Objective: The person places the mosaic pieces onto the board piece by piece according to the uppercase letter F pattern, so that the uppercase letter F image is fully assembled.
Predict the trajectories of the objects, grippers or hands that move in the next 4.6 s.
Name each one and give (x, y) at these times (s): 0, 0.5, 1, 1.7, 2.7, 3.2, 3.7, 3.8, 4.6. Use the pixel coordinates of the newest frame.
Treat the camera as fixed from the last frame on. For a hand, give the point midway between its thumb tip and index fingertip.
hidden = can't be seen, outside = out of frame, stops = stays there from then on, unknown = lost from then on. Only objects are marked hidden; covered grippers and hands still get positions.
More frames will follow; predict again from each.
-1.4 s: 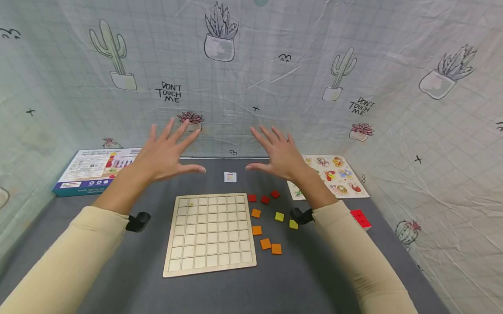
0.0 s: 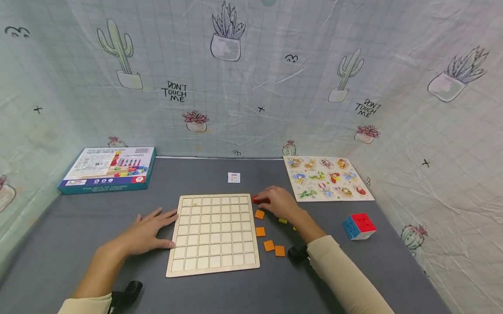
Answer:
red square tile: (255, 199) (257, 200) (248, 194) (212, 206) stops
right hand: (255, 204) (255, 202) (246, 195) (209, 207) (205, 212) (206, 212) (206, 212) (207, 212) (253, 194)

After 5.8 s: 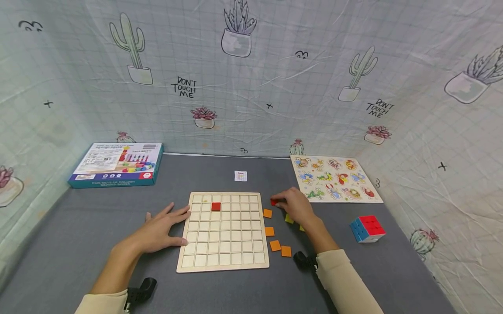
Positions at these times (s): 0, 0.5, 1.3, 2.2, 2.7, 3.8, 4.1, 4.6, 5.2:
red square tile: (274, 202) (275, 203) (258, 196) (229, 202) (227, 205) stops
right hand: (272, 203) (274, 205) (253, 197) (222, 205) (222, 209) stops

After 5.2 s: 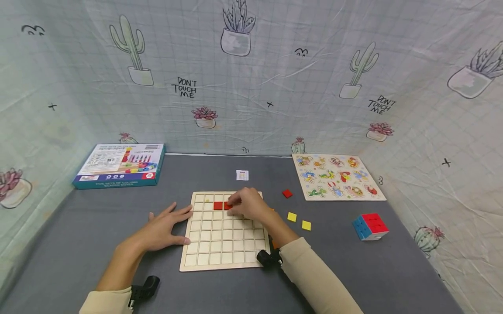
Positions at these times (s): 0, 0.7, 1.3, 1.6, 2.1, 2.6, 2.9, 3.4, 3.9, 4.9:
red square tile: (288, 194) (288, 193) (287, 193) (287, 194) (285, 194) (274, 191) (263, 192) (244, 201) (238, 205) (237, 205)
right hand: (226, 209) (264, 193) (285, 194) (285, 195) (284, 195) (272, 193) (261, 194) (242, 202) (235, 205) (235, 207)

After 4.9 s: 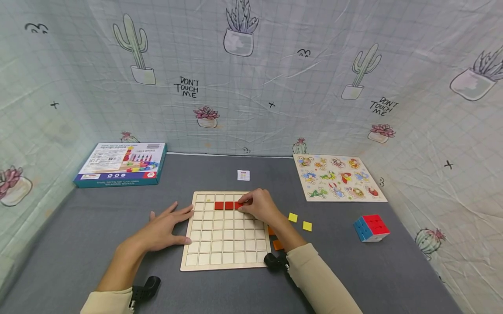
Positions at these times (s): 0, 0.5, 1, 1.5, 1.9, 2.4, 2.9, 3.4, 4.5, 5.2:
orange square tile: (270, 212) (270, 212) (270, 212) (270, 212) (270, 212) (270, 212) (264, 207) (244, 207) (218, 214) (218, 214)
right hand: (236, 207) (239, 204) (261, 201) (268, 213) (268, 214) (269, 213) (262, 208) (242, 208) (216, 216) (216, 216)

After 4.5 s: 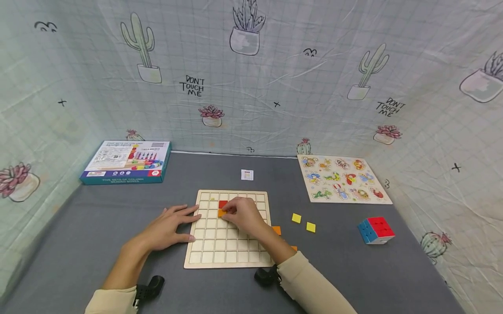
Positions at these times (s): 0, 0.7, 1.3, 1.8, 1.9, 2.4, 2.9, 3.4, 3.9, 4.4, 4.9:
orange square tile: (277, 229) (277, 229) (277, 229) (277, 229) (277, 229) (277, 229) (275, 231) (275, 230) (275, 227) (271, 215) (255, 216)
right hand: (220, 215) (219, 216) (220, 217) (227, 216) (230, 214) (258, 209) (272, 228) (274, 233) (273, 229) (270, 216) (253, 218)

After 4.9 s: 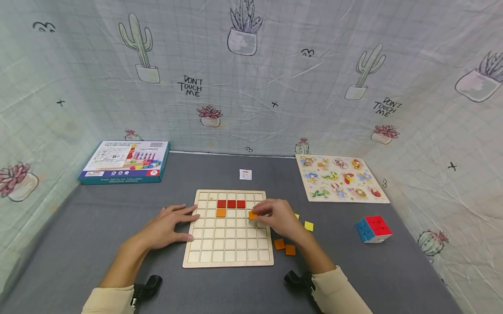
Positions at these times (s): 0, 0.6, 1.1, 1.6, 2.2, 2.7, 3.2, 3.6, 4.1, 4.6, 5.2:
orange square tile: (253, 215) (223, 223) stops
orange square tile: (280, 244) (280, 244) (280, 244) (280, 244) (280, 244) (280, 244) (280, 244) (280, 245) (280, 244) (275, 232) (244, 232)
right hand: (251, 217) (220, 225) (216, 224) (216, 224) (217, 226) (240, 214) (270, 232) (276, 249) (275, 246) (273, 235) (242, 235)

